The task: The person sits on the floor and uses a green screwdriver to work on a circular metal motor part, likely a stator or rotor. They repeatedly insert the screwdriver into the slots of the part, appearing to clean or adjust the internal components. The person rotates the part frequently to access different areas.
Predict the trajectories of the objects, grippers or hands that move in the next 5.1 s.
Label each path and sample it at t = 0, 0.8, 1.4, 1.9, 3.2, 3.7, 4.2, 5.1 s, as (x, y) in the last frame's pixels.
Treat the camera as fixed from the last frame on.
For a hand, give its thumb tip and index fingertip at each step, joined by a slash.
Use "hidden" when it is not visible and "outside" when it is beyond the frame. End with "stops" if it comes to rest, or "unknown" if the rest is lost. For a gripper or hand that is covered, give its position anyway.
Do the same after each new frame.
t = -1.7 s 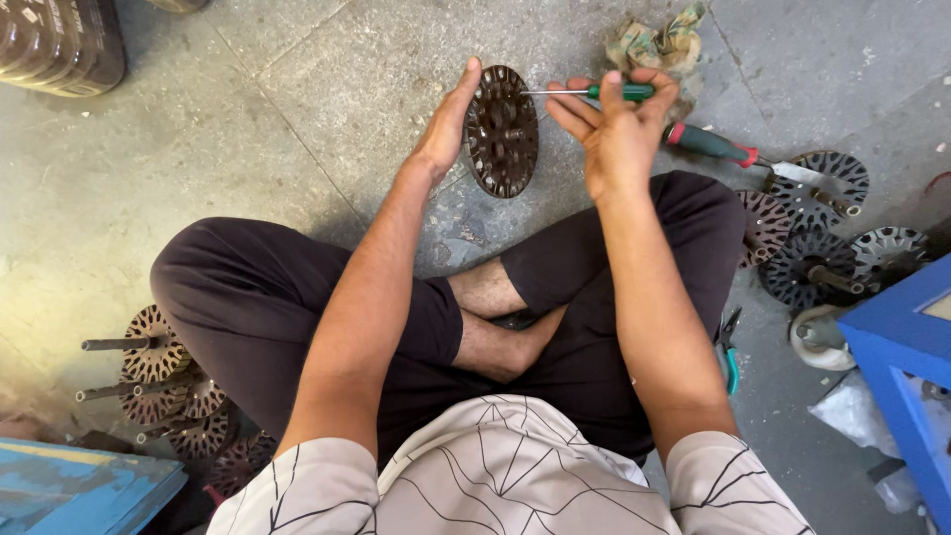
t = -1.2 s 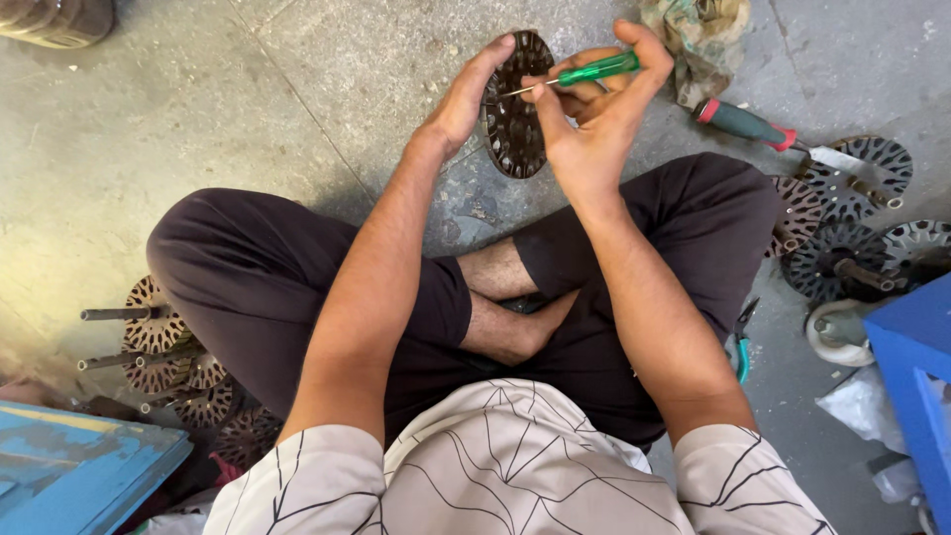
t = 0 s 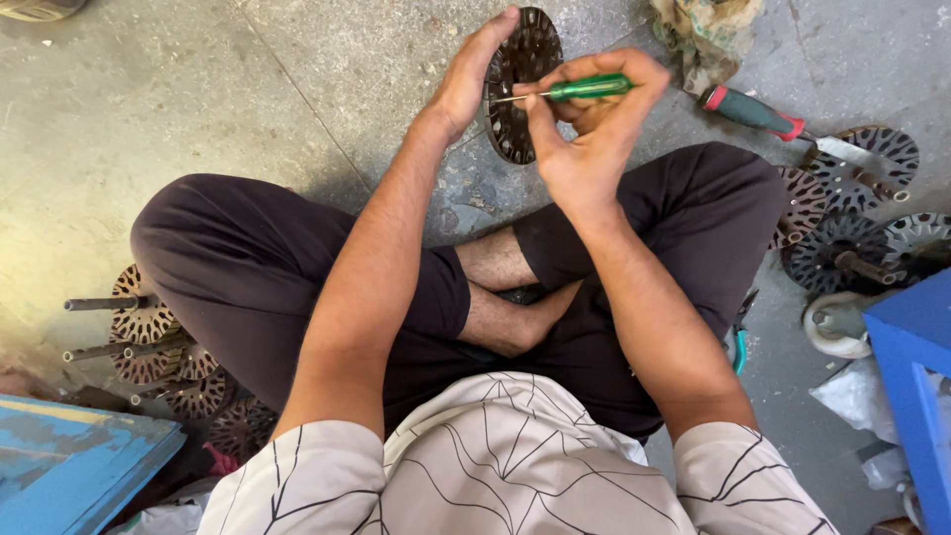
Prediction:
dark slotted metal stator with shaft: (523, 85) (523, 74) (515, 68) (507, 56) (497, 58) (498, 63) (505, 66) (527, 83)
green screwdriver: (562, 91) (534, 103) (531, 99) (524, 94) (524, 76) (527, 73) (520, 92) (586, 71)
left hand: (505, 19)/(510, 11) (490, 0)/(515, 4) outside outside outside/(498, 8) outside/(485, 2) outside/(490, 15) (520, 33)/(547, 3)
right hand: (535, 98)/(599, 68) (517, 100)/(554, 113) (509, 96)/(543, 119) (516, 91)/(538, 125) (527, 82)/(551, 111) (526, 77)/(550, 112) (519, 103)/(537, 135) (546, 80)/(647, 31)

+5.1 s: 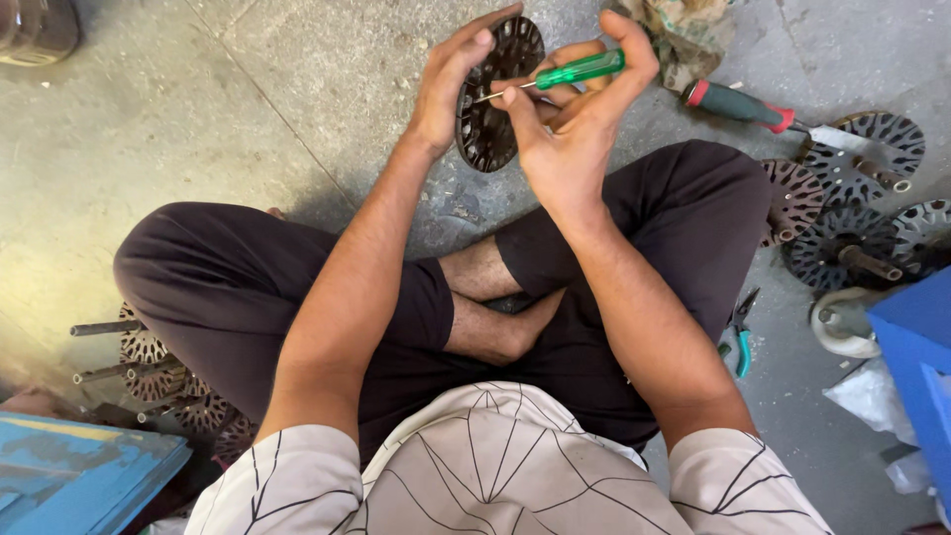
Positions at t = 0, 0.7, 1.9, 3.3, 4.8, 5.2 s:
dark slotted metal stator with shaft: (499, 92) (506, 99) (503, 87) (509, 67) (535, 44) (538, 46)
green screwdriver: (548, 79) (503, 119) (570, 70) (526, 80) (596, 9) (641, 26)
left hand: (485, 43)/(514, 10) (502, 62)/(534, 16) (466, 56)/(493, 12) (467, 4)/outside outside/(485, 1) outside
right hand: (513, 89)/(603, 36) (489, 115)/(521, 99) (534, 79)/(625, 33) (500, 76)/(553, 75) (562, 10)/outside (590, 12)/(689, 18)

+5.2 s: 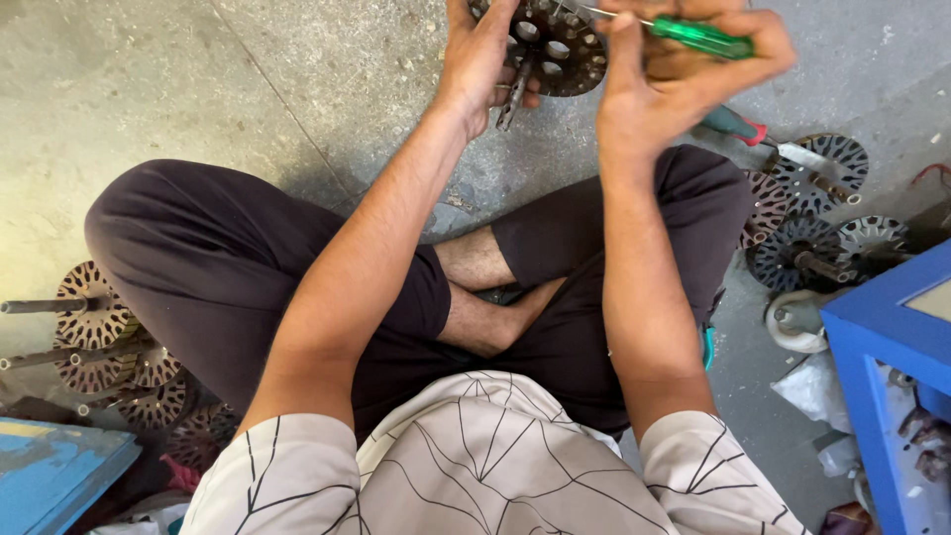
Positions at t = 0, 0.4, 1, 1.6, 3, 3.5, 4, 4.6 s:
dark slotted metal stator with shaft: (544, 42) (533, 32) (522, 27) (508, 32) (483, 55) (476, 61) (489, 75) (494, 84)
green screwdriver: (663, 27) (623, 28) (610, 25) (615, 34) (621, 34) (534, 60) (519, 77) (532, 85)
left hand: outside outside outside/(468, 0) outside/(475, 16) (472, 14)/outside outside (497, 22)/outside (510, 30)/(520, 24)
right hand: (615, 8)/(710, 23) (594, 19)/(669, 30) (580, 11)/(653, 31) (566, 3)/(636, 24) (586, 28)/(679, 11) (501, 61)/(573, 42) (493, 81)/(545, 61) (506, 84)/(564, 64)

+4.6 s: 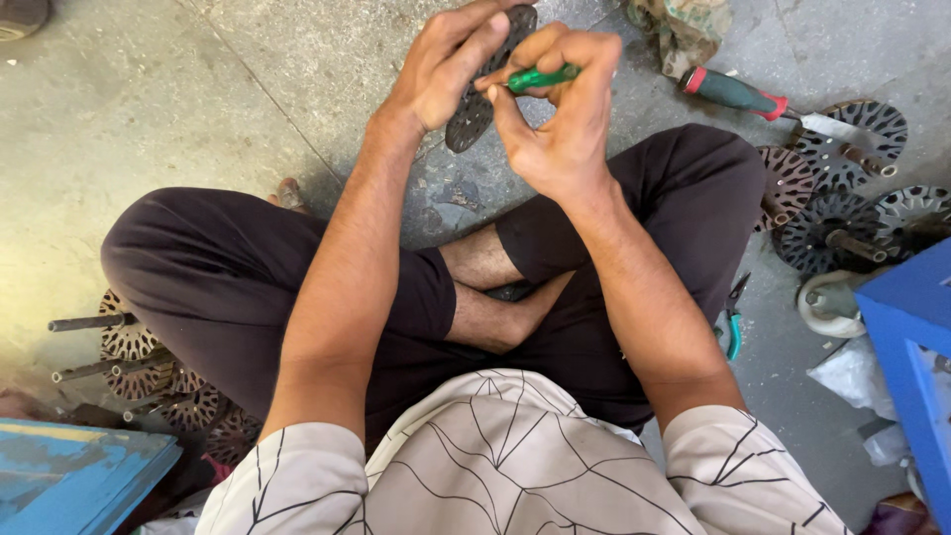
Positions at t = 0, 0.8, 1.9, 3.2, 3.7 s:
dark slotted metal stator with shaft: (489, 79) (487, 79) (471, 53) stops
green screwdriver: (520, 80) (542, 37) (486, 74) (467, 71) (456, 67)
left hand: (500, 23)/(513, 14) (494, 27)/(516, 2) outside/(444, 1) outside outside
right hand: (496, 81)/(550, 56) (510, 51)/outside (463, 67)/(509, 82) (450, 67)/(479, 71) (451, 65)/(472, 64)

